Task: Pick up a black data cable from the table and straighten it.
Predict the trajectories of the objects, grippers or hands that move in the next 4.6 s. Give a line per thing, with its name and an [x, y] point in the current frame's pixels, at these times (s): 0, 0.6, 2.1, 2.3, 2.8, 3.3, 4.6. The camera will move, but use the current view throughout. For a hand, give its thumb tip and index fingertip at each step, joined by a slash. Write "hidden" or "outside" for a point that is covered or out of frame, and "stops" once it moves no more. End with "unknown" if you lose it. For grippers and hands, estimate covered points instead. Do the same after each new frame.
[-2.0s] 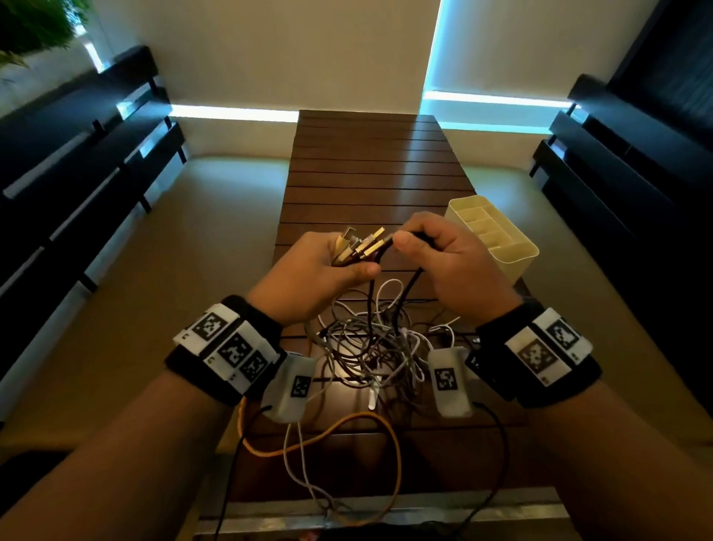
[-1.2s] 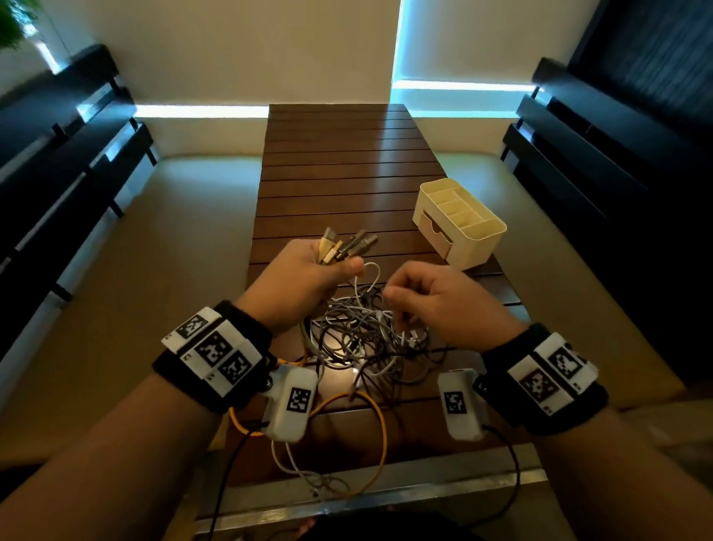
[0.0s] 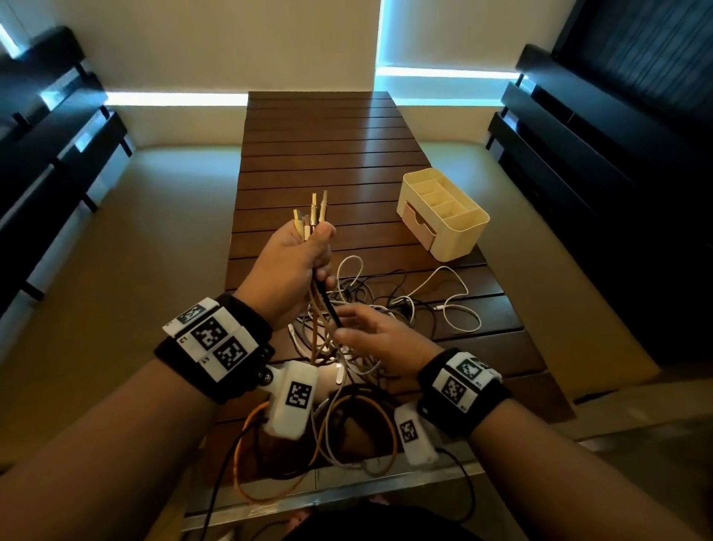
bundle of data cables with orange cable: [320, 301] [308, 360] [303, 358] [296, 369] [298, 359] [290, 356] [273, 362]
tangled pile of cables: [362, 310] [362, 310] [362, 310] [362, 310] [330, 339] [319, 343] [327, 330]
thick black data cable: [331, 312] [337, 398] [308, 358] hidden hidden hidden hidden
left hand: [326, 223]/[333, 227] [313, 294]/[317, 302] [321, 319]/[330, 323] [308, 313]/[312, 323] [307, 291]/[308, 304] [295, 288]/[299, 302] [275, 297]/[279, 309]
right hand: [332, 334]/[327, 316] [343, 417]/[329, 387] [318, 308]/[303, 291] [348, 293]/[340, 284] [352, 348]/[345, 333] [344, 365]/[341, 338] [372, 338]/[376, 320]

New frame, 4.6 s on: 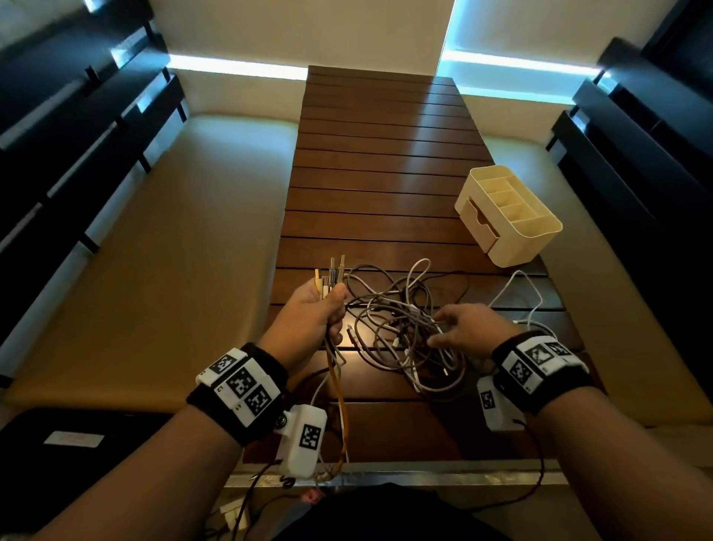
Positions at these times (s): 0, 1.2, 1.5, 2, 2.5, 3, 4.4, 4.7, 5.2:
bundle of data cables with orange cable: [333, 351] [340, 346] [341, 347] [339, 343] [329, 348] [331, 343] [316, 355] [326, 352] [348, 334]
tangled pile of cables: [401, 329] [397, 327] [401, 327] [418, 313] [395, 314] [404, 296] [431, 320] stops
gray data cable: hidden hidden hidden hidden hidden hidden [389, 328] [395, 317] [393, 271]
left hand: [341, 285]/[344, 298] [349, 280]/[352, 291] [349, 281]/[353, 292] [348, 279]/[350, 291] [336, 282]/[338, 292] [340, 280]/[340, 291] [324, 286]/[326, 300] [334, 285]/[334, 297] [358, 266]/[372, 271]
right hand: [428, 339]/[431, 320] [399, 324]/[394, 321] [396, 321]/[394, 321] [425, 266]/[427, 265] [419, 346]/[419, 314] [434, 298]/[430, 290] [392, 339]/[389, 321] [391, 327]/[390, 315] [391, 257]/[392, 242]

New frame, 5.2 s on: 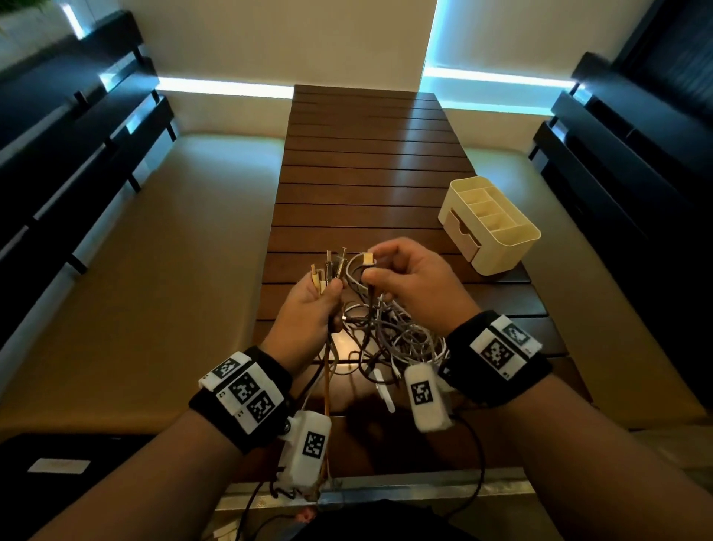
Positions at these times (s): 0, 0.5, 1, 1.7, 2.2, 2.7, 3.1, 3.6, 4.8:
bundle of data cables with orange cable: [329, 348] [345, 350] [348, 349] [303, 349] [305, 340] [270, 337] [308, 342] [266, 341] [278, 347]
gray data cable: [370, 284] [371, 286] [368, 286] [359, 287] [351, 287] [324, 299] [368, 271] [336, 253] [333, 300]
left hand: [337, 280]/[350, 284] [359, 283]/[373, 277] [371, 286]/[379, 285] [345, 283]/[334, 287] [334, 269]/[328, 277] [301, 253]/[293, 270] [370, 284]/[351, 296] [297, 273]/[288, 277] [330, 264]/[334, 265]
right hand: [367, 271]/[369, 256] [374, 276]/[376, 269] [379, 273]/[377, 272] [372, 301]/[375, 315] [368, 296]/[367, 313] [391, 283]/[397, 299] [365, 277]/[369, 279] [405, 284]/[405, 307] [388, 298]/[395, 312]

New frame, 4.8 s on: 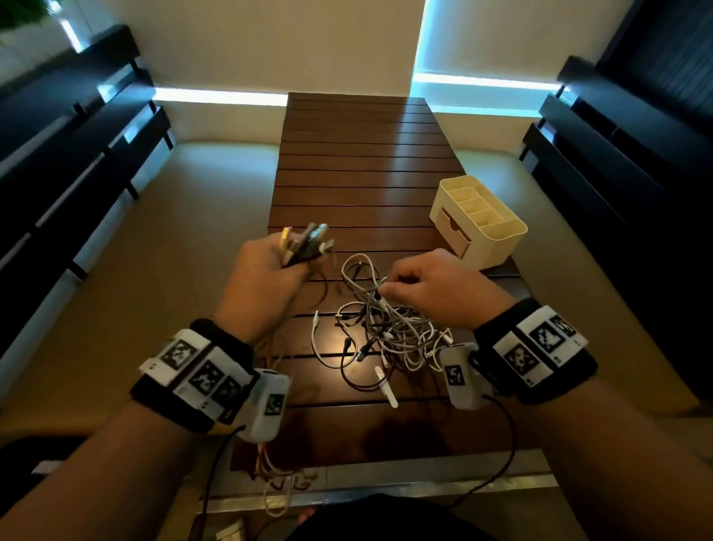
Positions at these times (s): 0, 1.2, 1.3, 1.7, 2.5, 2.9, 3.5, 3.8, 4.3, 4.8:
bundle of data cables with orange cable: [274, 332] [300, 331] [306, 339] [329, 337] [317, 355] [314, 353] [339, 334] [346, 339] stops
gray data cable: [325, 288] [333, 398] [332, 395] [338, 359] hidden hidden hidden hidden hidden hidden
thin black data cable: hidden hidden hidden hidden [360, 344] [362, 321] [398, 282] [392, 276] [379, 281] [370, 274]
left hand: [322, 254]/[325, 254] [323, 250]/[322, 261] [336, 262]/[335, 272] [344, 263]/[349, 263] [325, 291]/[328, 292] [319, 284]/[328, 288] [346, 265]/[355, 268] [359, 269]/[369, 271] [359, 263]/[365, 261] [365, 261]/[371, 258]
right hand: [377, 286]/[384, 298] [365, 330]/[358, 342] [356, 330]/[354, 344] [331, 396]/[317, 366] [367, 350]/[358, 341] [366, 324]/[362, 321] [396, 277]/[396, 272] [391, 280]/[390, 267] [384, 276]/[382, 270] [374, 275]/[371, 270]

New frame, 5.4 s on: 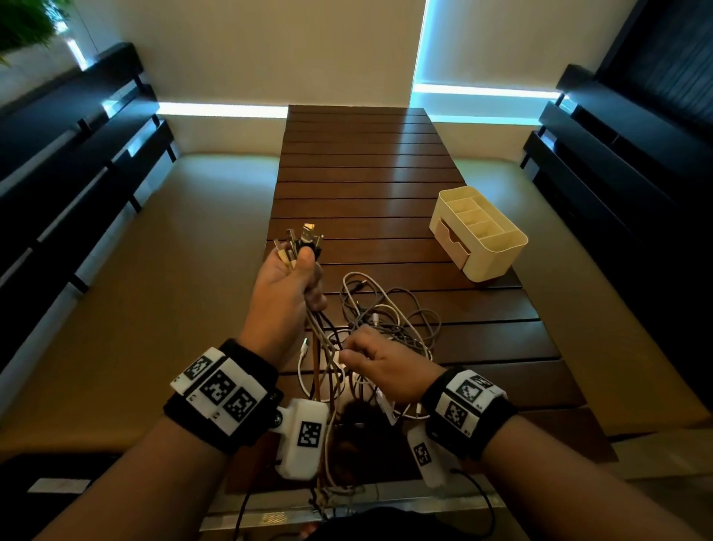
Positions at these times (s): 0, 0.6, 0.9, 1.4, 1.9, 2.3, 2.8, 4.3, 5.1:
bundle of data cables with orange cable: [314, 323] [322, 356] [323, 352] [304, 352] [311, 345] [303, 338] [297, 347] [302, 343] [298, 355]
tangled pile of cables: [384, 329] [384, 329] [384, 329] [396, 337] [389, 349] [382, 359] [373, 361] [382, 347] [368, 362]
thin black data cable: [332, 335] [373, 289] [378, 286] [360, 279] [365, 268] [359, 273] [349, 282] [265, 223] [253, 269]
left hand: [307, 247]/[315, 251] [363, 291]/[362, 294] [368, 282]/[368, 298] [337, 294]/[331, 295] [360, 273]/[354, 282] [337, 263]/[326, 274] [342, 264]/[337, 269] [364, 274]/[348, 283] [358, 288]/[345, 296]
right hand: [341, 352]/[338, 358] [362, 287]/[359, 287] [371, 286]/[369, 291] [386, 259]/[382, 269] [369, 262]/[365, 266] [381, 291]/[370, 320] [358, 282]/[363, 289] [358, 271]/[352, 273] [358, 283]/[351, 288]

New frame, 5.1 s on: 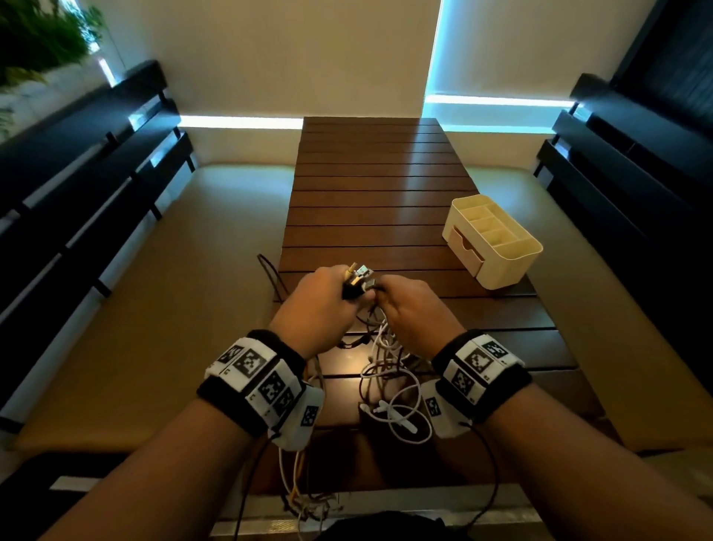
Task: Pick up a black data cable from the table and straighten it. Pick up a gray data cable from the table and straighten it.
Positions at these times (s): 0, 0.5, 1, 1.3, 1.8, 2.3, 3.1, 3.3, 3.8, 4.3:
bundle of data cables with orange cable: [315, 357] [314, 351] [318, 365] [308, 361] [300, 358] [302, 348] [312, 352] [318, 358] [296, 335] [316, 327]
tangled pile of cables: [388, 363] [387, 362] [389, 362] [387, 353] [381, 345] [371, 356] [373, 351] stops
thin black data cable: [273, 273] [358, 282] [378, 304] [376, 305] [357, 291] [363, 292] [364, 289] [370, 292] [348, 273] [368, 258]
left hand: [374, 293]/[362, 301] [340, 260]/[335, 275] [375, 301]/[364, 311] [364, 300]/[354, 308] [346, 291]/[341, 304] [349, 276]/[334, 290] [356, 274]/[347, 278] [367, 298]/[365, 297] [320, 264]/[321, 272] [336, 251]/[340, 261]
right hand: [373, 288]/[367, 293] [386, 312]/[388, 321] [377, 301]/[375, 305] [389, 316]/[385, 314] [385, 330]/[383, 303] [372, 317]/[370, 318] [371, 299]/[371, 302] [375, 296]/[376, 298] [422, 308]/[425, 317] [401, 285]/[401, 286]

